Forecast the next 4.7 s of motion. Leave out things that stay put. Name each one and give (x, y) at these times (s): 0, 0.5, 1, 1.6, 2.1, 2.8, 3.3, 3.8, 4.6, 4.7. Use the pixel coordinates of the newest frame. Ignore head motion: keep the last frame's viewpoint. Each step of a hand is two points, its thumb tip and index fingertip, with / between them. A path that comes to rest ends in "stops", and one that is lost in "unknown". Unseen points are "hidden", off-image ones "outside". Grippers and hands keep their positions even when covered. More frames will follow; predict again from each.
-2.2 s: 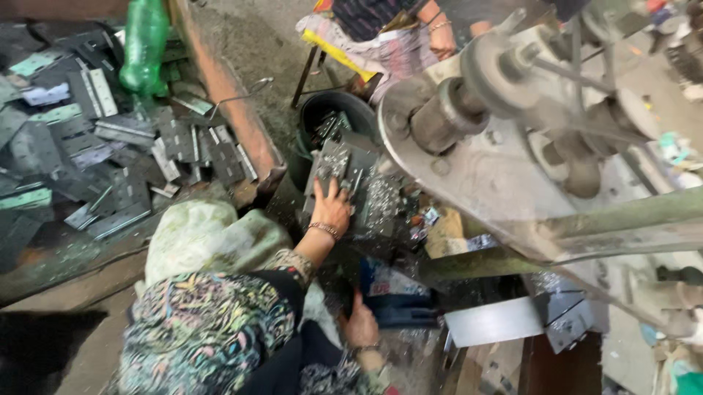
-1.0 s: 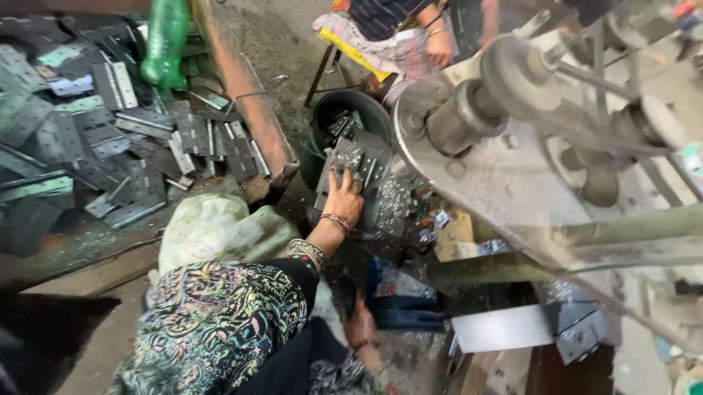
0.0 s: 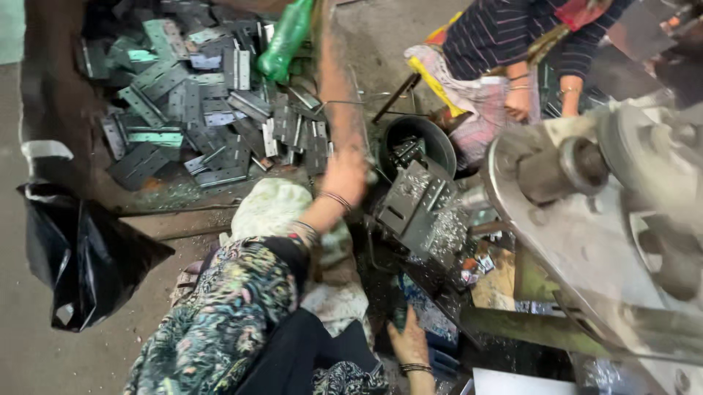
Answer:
dark green lever handle: (397, 307) (408, 311) (403, 308) (394, 300) (392, 303) (383, 312) (379, 313) (379, 310) (386, 307) (389, 304)
steel hinge: (222, 172) (215, 166) (226, 139) (417, 233) (419, 219) (427, 208) (432, 199) (431, 201) (434, 199) (429, 208)
left hand: (366, 173)/(367, 164) (224, 172)/(229, 157) (223, 143)/(224, 117) (404, 224)/(415, 199) (412, 244)/(423, 231) (413, 238)/(417, 220) (416, 233)/(414, 222) (419, 223)/(417, 216) (424, 217)/(423, 207) (418, 226)/(418, 214)
right hand: (388, 323)/(412, 299) (405, 330)/(424, 308) (397, 326)/(416, 308) (381, 318)/(405, 297) (382, 321)/(405, 300) (371, 327)/(402, 301) (367, 324)/(393, 302) (362, 319)/(391, 302) (373, 326)/(398, 304) (379, 323)/(401, 302)

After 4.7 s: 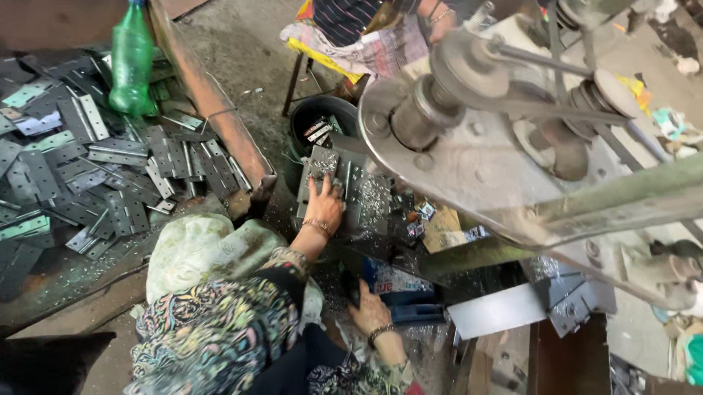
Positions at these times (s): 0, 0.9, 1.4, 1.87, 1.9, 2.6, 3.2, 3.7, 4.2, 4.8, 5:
dark green lever handle: (349, 286) (357, 290) (351, 295) (345, 300) (341, 299) (342, 302) (348, 294) (345, 301) (368, 286) (371, 288) (364, 287)
steel hinge: (346, 183) (362, 219) (341, 211) (343, 197) (342, 196) (345, 187) (347, 174) (346, 170) hidden hidden hidden
steel hinge: (129, 212) (129, 212) (129, 212) (129, 212) (129, 212) (129, 212) (129, 212) (129, 212) (116, 203) (117, 212) (119, 208)
left hand: (343, 204)/(340, 192) (347, 214)/(341, 205) (343, 223)/(338, 201) (346, 222)/(338, 211) (345, 222)/(338, 211) (340, 213)/(337, 202) (345, 192)/(343, 183) (342, 202)/(341, 194) (160, 206)/(132, 192) (139, 209)/(94, 200) (137, 199)/(96, 197)
right hand: (348, 307)/(362, 278) (368, 239)/(380, 226) (342, 244)/(343, 218) (337, 312)/(356, 280) (334, 311)/(354, 280) (338, 314)/(355, 282) (345, 313)/(361, 282) (337, 310)/(355, 278) (367, 299)/(378, 272) (371, 303)/(383, 278) (364, 304)/(374, 281)

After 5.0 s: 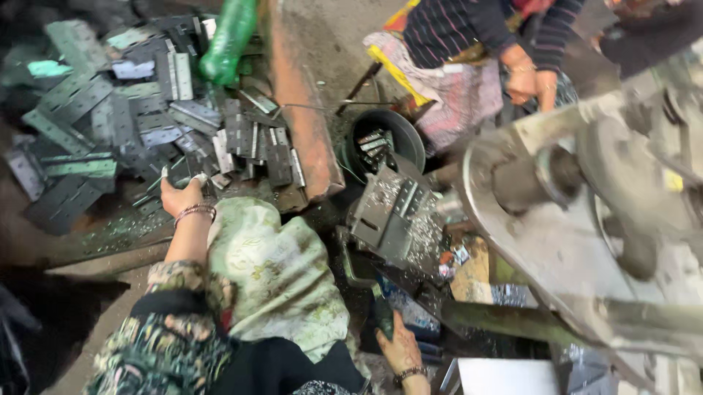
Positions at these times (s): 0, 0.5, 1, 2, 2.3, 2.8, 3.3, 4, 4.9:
dark green lever handle: (383, 315) (373, 310) (371, 312) (373, 318) (364, 324) (362, 324) (372, 314) (377, 319) (377, 319)
steel hinge: (185, 176) (396, 239) (399, 215) (408, 198) (408, 207) (412, 203) (403, 217) (402, 273) (395, 228)
left hand: (200, 169)/(162, 156) (384, 271)/(392, 244) (394, 247)/(388, 238) (388, 231)/(386, 222) (396, 222)/(398, 213) (402, 211)/(399, 203) (387, 236)/(387, 221) (377, 252)/(387, 238) (385, 248)/(384, 232)
right hand: (378, 331)/(393, 311) (365, 324)/(385, 299) (361, 334)/(383, 302) (363, 332)/(385, 301) (349, 326)/(378, 302) (347, 325)/(376, 301) (363, 328)/(384, 301) (392, 287)/(411, 270) (364, 332)/(387, 302)

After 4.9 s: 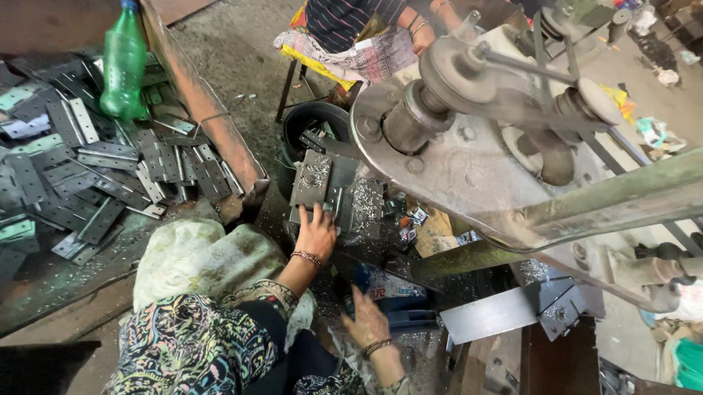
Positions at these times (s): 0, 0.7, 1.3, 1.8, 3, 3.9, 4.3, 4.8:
dark green lever handle: (344, 298) (345, 291) (342, 301) (345, 297) (354, 292) (373, 299) (366, 293) (348, 296)
steel hinge: (336, 206) (336, 205) (338, 193) (338, 184) (202, 177) hidden hidden hidden
steel hinge: (101, 221) (101, 221) (101, 221) (101, 221) (101, 221) (77, 225) (100, 219) (165, 194)
left hand: (335, 229)/(332, 215) (344, 235)/(336, 228) (338, 215)/(332, 207) (337, 203)/(334, 196) (201, 178)/(197, 174) (96, 222)/(61, 202) (114, 217)/(76, 190) (187, 202)/(161, 174)
right hand: (340, 314)/(355, 279) (342, 310)/(357, 278) (337, 318)/(355, 286) (342, 316)/(353, 284) (353, 308)/(366, 280) (375, 313)/(385, 286) (368, 311)/(379, 284) (349, 314)/(361, 287)

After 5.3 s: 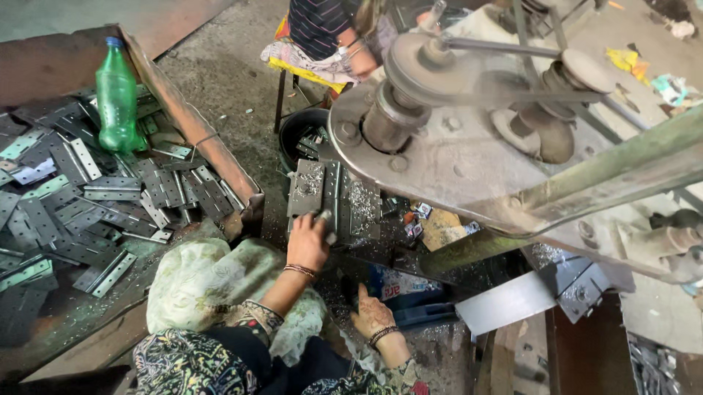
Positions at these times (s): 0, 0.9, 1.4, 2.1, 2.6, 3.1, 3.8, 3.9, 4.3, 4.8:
dark green lever handle: (350, 293) (345, 307) (344, 309) (351, 298) (348, 299) (352, 299) (352, 309) (352, 309) (352, 309) (338, 314)
steel hinge: (328, 217) (335, 196) (334, 181) (336, 183) (336, 183) (333, 229) (339, 227) (327, 221) (337, 215) (333, 205)
left hand: (332, 233)/(327, 210) (335, 234)/(330, 225) (333, 222)/(331, 212) (338, 198)/(334, 193) (334, 203)/(332, 193) (329, 253)/(330, 237) (322, 214)/(321, 198) (321, 218)/(320, 204) (338, 242)/(334, 230) (337, 231)/(331, 219)
right hand: (353, 314)/(365, 282) (349, 325)/(361, 285) (348, 321)/(363, 286) (352, 316)/(364, 285) (352, 318)/(364, 285) (352, 309)/(366, 280) (356, 242)/(356, 224) (341, 243)/(334, 222) (359, 299)/(367, 272) (344, 322)/(362, 286)

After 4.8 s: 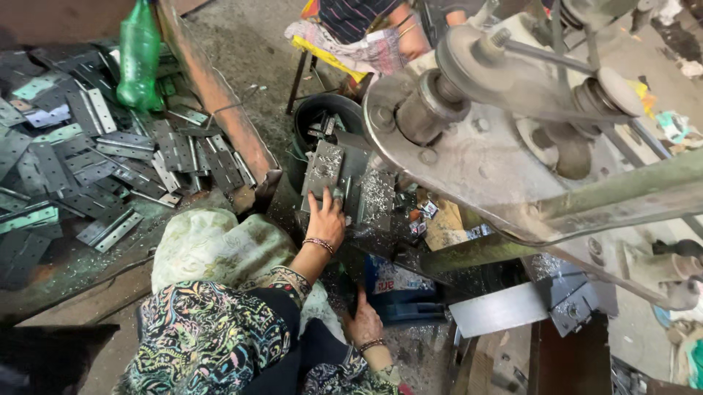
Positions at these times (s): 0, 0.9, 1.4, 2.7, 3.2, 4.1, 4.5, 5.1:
dark green lever handle: (348, 297) (340, 293) (343, 289) (353, 279) (345, 277) (358, 281) (351, 291) (342, 296)
steel hinge: (345, 192) (350, 184) (349, 174) hidden hidden hidden hidden hidden
steel hinge: (111, 230) (111, 230) (111, 230) (96, 229) (91, 206) (346, 206) (349, 182) (348, 163)
left hand: (346, 218)/(340, 206) (344, 206)/(343, 194) (348, 194)/(345, 185) (133, 211)/(123, 203) (112, 199)/(80, 183) (349, 229)/(354, 210) (346, 217)/(345, 205) (346, 204)/(346, 189)
right hand: (340, 308)/(361, 275) (337, 305)/(360, 270) (342, 306)/(361, 272) (378, 294)/(388, 268) (372, 296)/(382, 274) (348, 296)/(363, 269) (343, 305)/(361, 278) (340, 306)/(359, 272)

